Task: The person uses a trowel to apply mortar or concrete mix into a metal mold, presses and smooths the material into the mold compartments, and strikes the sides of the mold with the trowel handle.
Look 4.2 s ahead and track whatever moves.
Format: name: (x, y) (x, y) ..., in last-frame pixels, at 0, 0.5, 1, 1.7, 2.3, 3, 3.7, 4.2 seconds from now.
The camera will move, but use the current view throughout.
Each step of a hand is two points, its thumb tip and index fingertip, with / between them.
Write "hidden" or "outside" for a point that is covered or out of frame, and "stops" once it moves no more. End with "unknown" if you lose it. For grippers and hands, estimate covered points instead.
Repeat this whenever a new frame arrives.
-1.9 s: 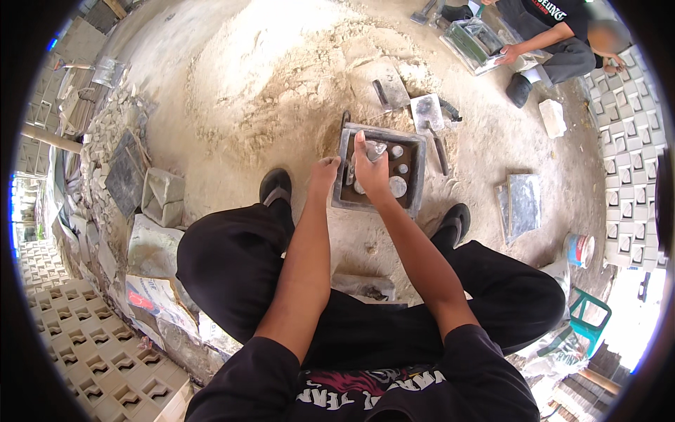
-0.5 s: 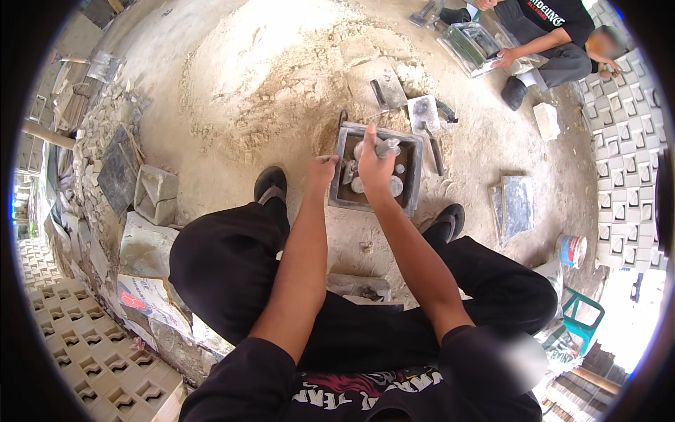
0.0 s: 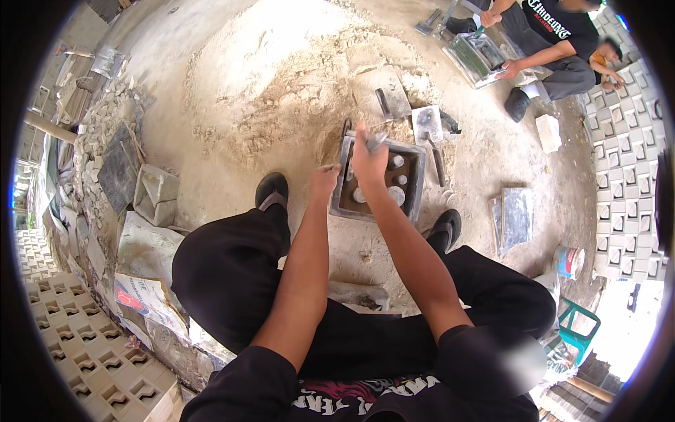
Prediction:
metal T-shaped tamping hammer: (368, 150) (363, 129) (374, 136) (370, 158) (365, 184) (366, 183) (374, 191) (362, 190)
right hand: (368, 126)/(363, 152) (359, 108)/(355, 127) (371, 106)/(363, 128) (353, 131)/(357, 157) (351, 161)/(350, 184) (346, 177)/(349, 188) (356, 182)/(363, 197) (346, 182)/(350, 194)

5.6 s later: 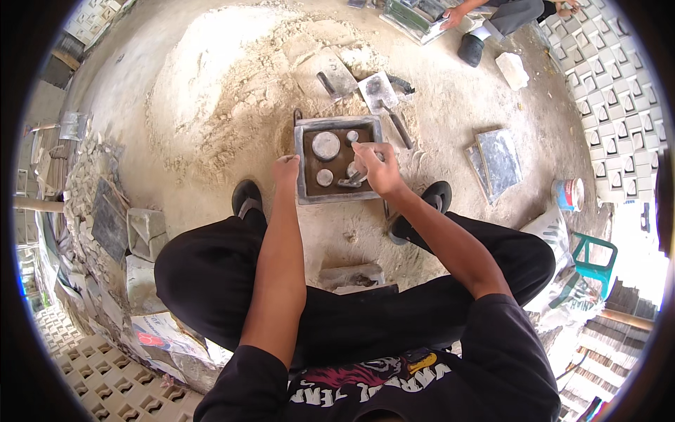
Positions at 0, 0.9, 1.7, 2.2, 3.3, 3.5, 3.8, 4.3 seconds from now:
metal T-shaped tamping hammer: (363, 171) (386, 172) (385, 174) (367, 175) (343, 175) (331, 190) (358, 177) (380, 177)
right hand: (354, 149)/(358, 168) (375, 154)/(380, 175) (376, 158)/(378, 179) (360, 156)/(365, 177) (330, 164)/(334, 181) (326, 168)/(328, 182) (344, 162)/(348, 176) (370, 159)/(375, 179)

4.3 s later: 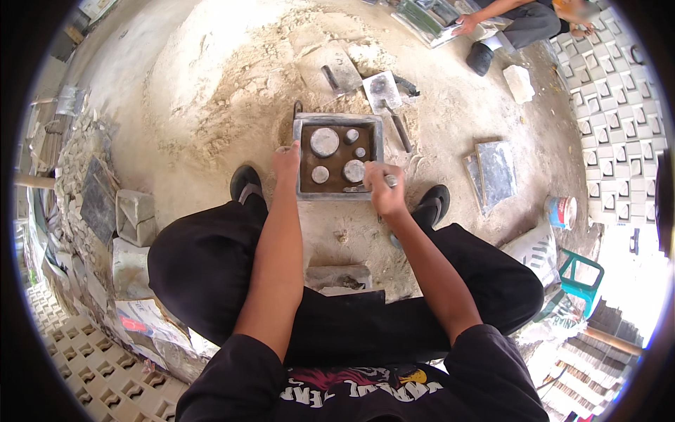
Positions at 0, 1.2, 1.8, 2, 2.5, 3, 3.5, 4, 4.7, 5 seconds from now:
metal T-shaped tamping hammer: (377, 184) (356, 166) (338, 145) (345, 148) (342, 152) (351, 148) (351, 153) (353, 161) (353, 173) (349, 177)
right hand: (369, 164)/(372, 185) (358, 140)/(355, 165) (321, 128)/(319, 137) (328, 135)/(329, 136) (323, 136)/(326, 146) (340, 117)/(335, 138) (344, 119)/(340, 144) (349, 127)/(345, 155) (339, 158)/(345, 180) (335, 166)/(341, 184)

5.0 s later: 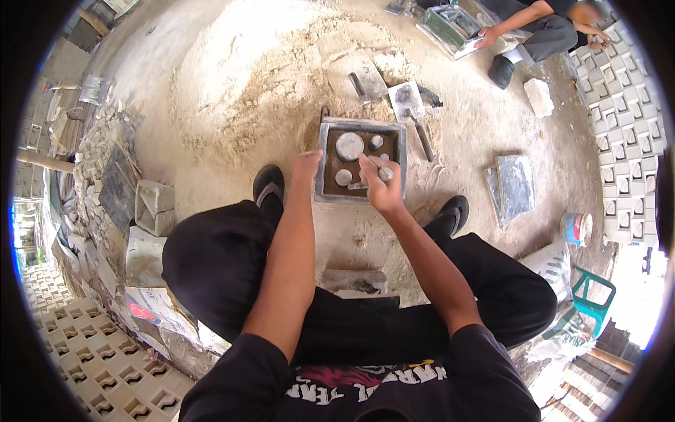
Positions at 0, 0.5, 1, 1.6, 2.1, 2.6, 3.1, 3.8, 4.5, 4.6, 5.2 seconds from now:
metal T-shaped tamping hammer: (374, 178) (373, 179) (347, 182) (341, 148) (347, 146) (344, 169) (345, 172) (339, 128) (346, 115) (342, 103) (352, 142)
left hand: (322, 150)/(320, 153) (322, 152)/(320, 156) (322, 152)/(322, 160) (307, 152)/(322, 161) (312, 156)/(328, 164) (301, 159)/(326, 166) (301, 160)/(325, 169) (308, 159)/(319, 170) stops
right hand: (362, 167)/(366, 185) (362, 162)/(365, 184) (340, 158)/(343, 177) (327, 124)/(332, 147) (345, 120)/(347, 147) (338, 143)/(339, 169) (343, 147)/(342, 172) (329, 108)/(333, 129) (338, 92)/(340, 111) (330, 91)/(332, 110) (336, 120)/(338, 139)

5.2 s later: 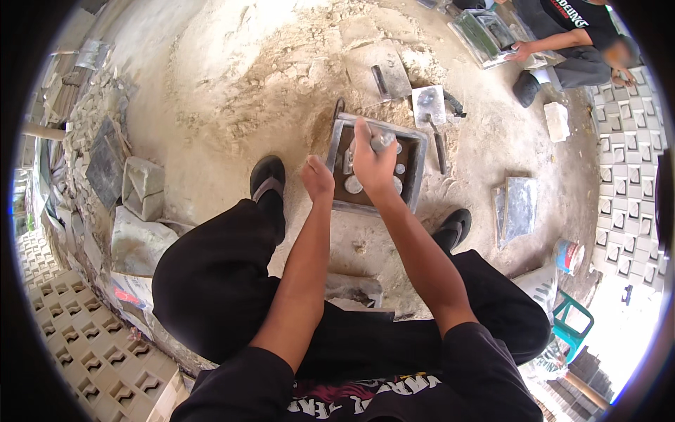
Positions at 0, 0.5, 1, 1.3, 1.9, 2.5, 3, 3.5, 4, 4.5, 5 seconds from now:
metal T-shaped tamping hammer: (370, 149) (367, 147) (362, 122) (363, 126) (370, 169) (361, 191) (371, 202) (350, 190) (419, 192) (395, 159) (372, 167)
left hand: (312, 155)/(321, 165) (311, 152)/(321, 162) (313, 152)/(324, 165) (313, 151)/(324, 163) (308, 152)/(324, 165) (303, 151)/(322, 165) (302, 151)/(324, 161) (295, 162)/(321, 163) (321, 154)/(323, 160) (321, 157)/(325, 162) (322, 159)/(328, 168)
right hand: (356, 122)/(354, 143) (359, 122)/(356, 147) (352, 99)/(349, 123) (355, 100)/(350, 123) (354, 141)/(356, 169) (344, 186)/(351, 189) (350, 196)/(363, 204) (331, 193)/(343, 200) (421, 163)/(417, 193) (387, 134)/(387, 163) (364, 148)/(369, 170)

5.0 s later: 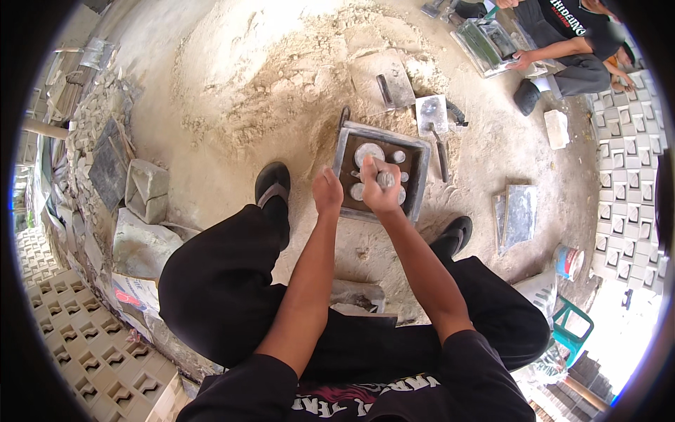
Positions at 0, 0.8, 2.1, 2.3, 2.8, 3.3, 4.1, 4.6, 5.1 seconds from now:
metal T-shaped tamping hammer: (377, 177) (366, 165) (406, 195) (417, 184) (415, 162) (420, 160) (402, 190) (408, 179) (411, 165)
right hand: (369, 159)/(373, 181) (348, 153)/(358, 169) (422, 166)/(407, 191) (438, 154)/(419, 179) (428, 130)/(414, 155) (425, 135)/(413, 158) (396, 166)/(394, 192) (415, 154)/(402, 179) (414, 141)/(407, 164)

